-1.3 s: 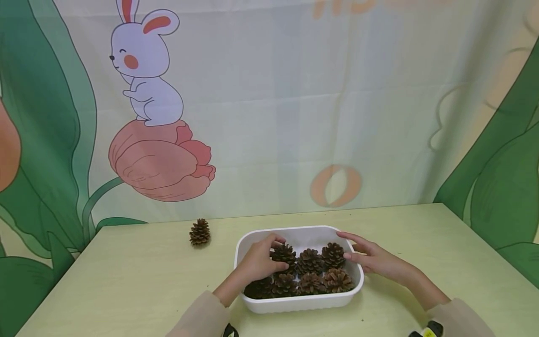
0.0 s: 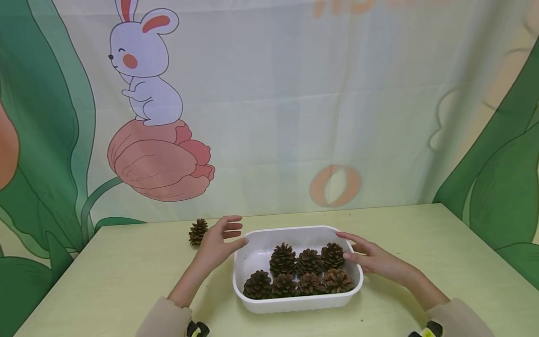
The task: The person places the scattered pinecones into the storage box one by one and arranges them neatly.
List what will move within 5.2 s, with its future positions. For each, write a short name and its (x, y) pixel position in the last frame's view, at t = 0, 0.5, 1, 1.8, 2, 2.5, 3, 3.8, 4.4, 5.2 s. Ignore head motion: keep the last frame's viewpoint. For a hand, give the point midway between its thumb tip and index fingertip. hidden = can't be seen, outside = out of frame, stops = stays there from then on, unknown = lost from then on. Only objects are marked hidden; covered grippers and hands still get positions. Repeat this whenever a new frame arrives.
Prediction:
brown pinecone: (198, 232) (198, 232) (198, 232) (198, 232) (198, 232) (199, 232) (199, 229) (212, 225) (221, 228) (239, 237)
left hand: (248, 224) (226, 216) (212, 211) (208, 210) (209, 214) (207, 221) (208, 220) (221, 215) (230, 218) (245, 226)

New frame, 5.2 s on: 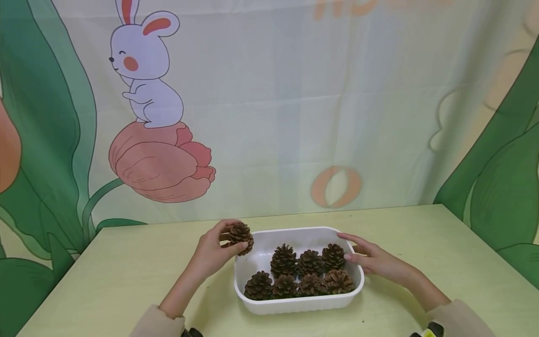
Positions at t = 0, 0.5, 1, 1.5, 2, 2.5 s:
brown pinecone: (240, 239) (249, 243) (255, 248) (257, 252) (259, 255) hidden
left hand: (246, 228) (255, 232) (262, 239) (264, 243) (264, 246) unknown

